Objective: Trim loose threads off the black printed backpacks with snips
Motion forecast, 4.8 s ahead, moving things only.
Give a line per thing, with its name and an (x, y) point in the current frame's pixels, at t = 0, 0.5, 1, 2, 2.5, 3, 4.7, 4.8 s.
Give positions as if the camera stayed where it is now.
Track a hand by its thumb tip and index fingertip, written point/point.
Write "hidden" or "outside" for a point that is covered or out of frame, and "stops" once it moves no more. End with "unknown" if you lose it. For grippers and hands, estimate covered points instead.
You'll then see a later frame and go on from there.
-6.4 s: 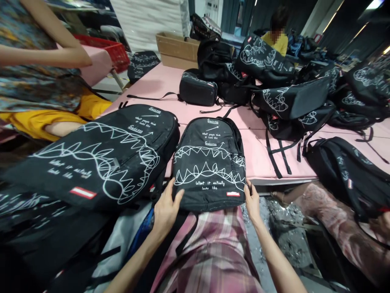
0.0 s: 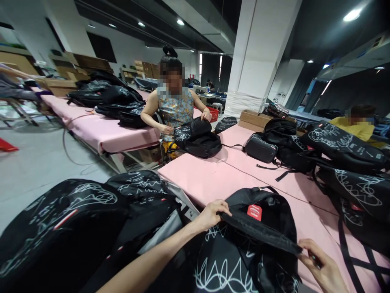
black printed backpack: (247, 248) (248, 271) (251, 275) (249, 281) (252, 270) (256, 260) (270, 271) (275, 270)
small thread snips: (314, 260) outside outside hidden hidden hidden hidden hidden
left hand: (226, 217)/(232, 217) (208, 253)/(212, 263) (259, 229)/(259, 232) (231, 228)/(237, 225) (255, 224)/(265, 222) (279, 212)/(276, 206) (229, 244)/(229, 253) (234, 249)/(232, 256)
right hand: (299, 254)/(299, 250) outside outside (283, 264)/(277, 263) (279, 254)/(270, 248) (280, 251)/(272, 239) (338, 282)/(325, 261) (332, 279)/(320, 253)

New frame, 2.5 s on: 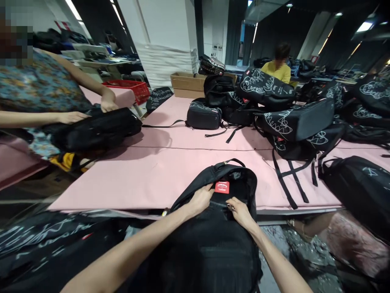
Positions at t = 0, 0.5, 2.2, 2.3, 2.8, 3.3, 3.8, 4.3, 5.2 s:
black printed backpack: (210, 236) (210, 228) (220, 233) (222, 231) (198, 248) (194, 257) (239, 233) (262, 242) (260, 237)
small thread snips: hidden hidden hidden hidden (249, 249) (246, 255) (243, 259) (242, 261) (232, 288)
left hand: (206, 196)/(216, 188) (222, 175)/(222, 169) (183, 232)/(189, 235) (191, 230)/(193, 235) (207, 239)/(201, 219) (175, 176)/(183, 171) (198, 195)/(200, 198) (216, 229)/(213, 232) (219, 176)/(217, 182)
right hand: (232, 207)/(225, 206) (232, 204)/(224, 198) (261, 215)/(255, 201) (253, 222)/(244, 204) (240, 237)/(235, 217) (237, 241)/(228, 226) (285, 204)/(281, 202) (231, 253)/(225, 254) (230, 279)/(217, 275)

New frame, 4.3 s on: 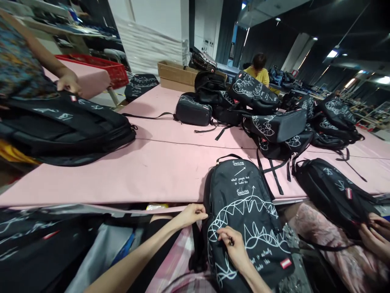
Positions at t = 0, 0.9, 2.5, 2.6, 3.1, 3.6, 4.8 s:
black printed backpack: (247, 224) (245, 222) (208, 195) (202, 199) (186, 217) (175, 247) (188, 220)
small thread snips: (230, 240) (220, 264) (228, 244) (223, 236) (200, 266) (196, 286) outside
left hand: (207, 217)/(203, 219) (211, 170)/(208, 175) (205, 221)/(223, 210) (204, 218)/(220, 210) (188, 231)/(202, 203) (178, 235)/(183, 223) unknown
right hand: (221, 235)/(214, 237) (218, 257)/(207, 255) (224, 249)/(221, 215) (221, 244)/(221, 219) (215, 265)/(200, 262) (196, 287)/outside outside

